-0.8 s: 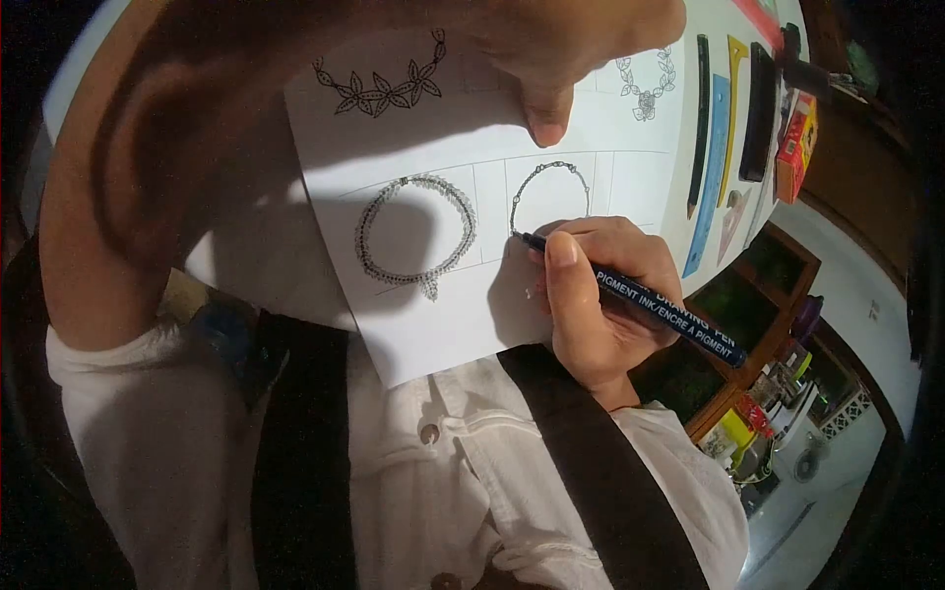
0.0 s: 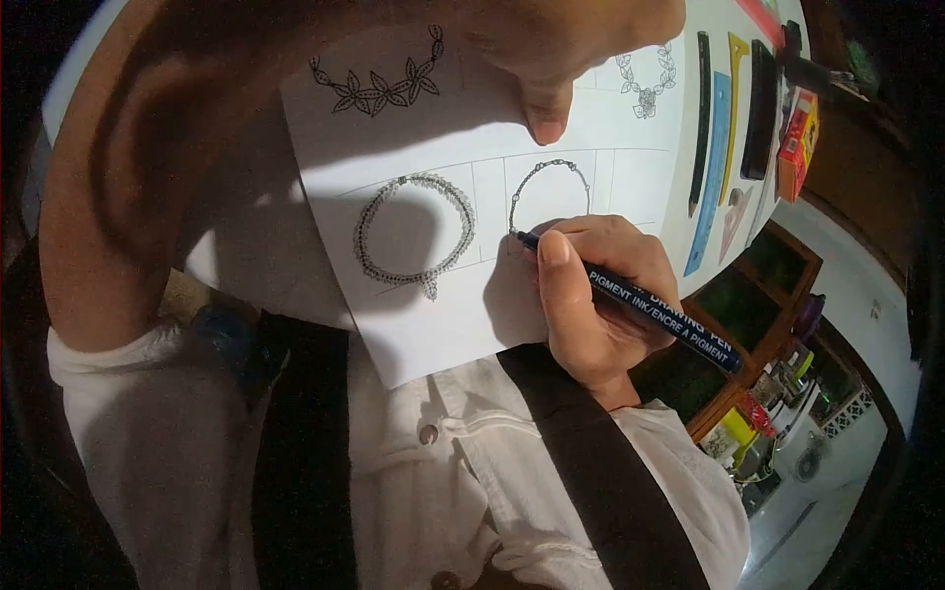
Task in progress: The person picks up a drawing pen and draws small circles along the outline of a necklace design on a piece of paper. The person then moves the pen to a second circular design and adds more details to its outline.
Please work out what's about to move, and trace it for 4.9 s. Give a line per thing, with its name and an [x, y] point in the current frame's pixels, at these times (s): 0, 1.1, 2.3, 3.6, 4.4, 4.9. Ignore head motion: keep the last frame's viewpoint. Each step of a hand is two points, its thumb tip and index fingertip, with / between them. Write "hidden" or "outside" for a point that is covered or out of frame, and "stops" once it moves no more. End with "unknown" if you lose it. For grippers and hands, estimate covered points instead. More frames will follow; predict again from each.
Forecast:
black drawing pen: [629, 298] [645, 295] [629, 301] [662, 296] [631, 303] [632, 304]
left hand: [586, 121]/[562, 43] [572, 129]/[553, 57] [578, 125]/[558, 51] [575, 141]/[548, 50] [579, 142]/[548, 53] [583, 148]/[553, 48]
right hand: [540, 251]/[556, 250] [563, 250]/[574, 255] [544, 251]/[558, 253] [608, 264]/[617, 261] [551, 254]/[563, 256] [548, 255]/[564, 262]

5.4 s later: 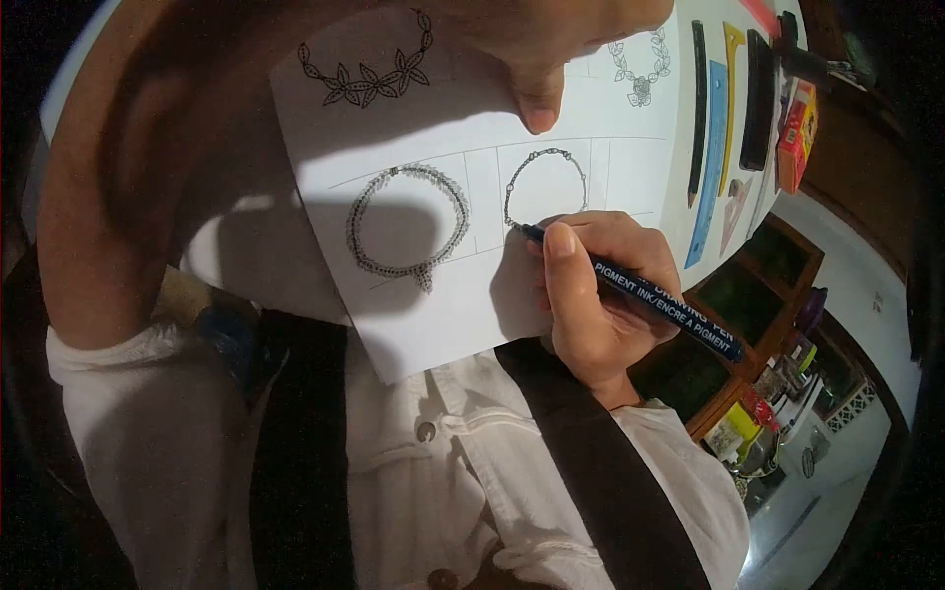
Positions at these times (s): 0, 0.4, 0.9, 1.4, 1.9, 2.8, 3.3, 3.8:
left hand: [552, 115]/[511, 45] [570, 119]/[533, 42] [575, 115]/[541, 46] [569, 122]/[528, 39] [592, 143]/[552, 56] [573, 134]/[540, 43] [560, 120]/[533, 36] [562, 123]/[538, 39]
right hand: [548, 240]/[562, 243] [552, 243]/[567, 251] [547, 243]/[563, 248] [549, 242]/[567, 253] [557, 247]/[570, 254] [549, 246]/[567, 255] [569, 247]/[582, 250] [558, 249]/[566, 253]

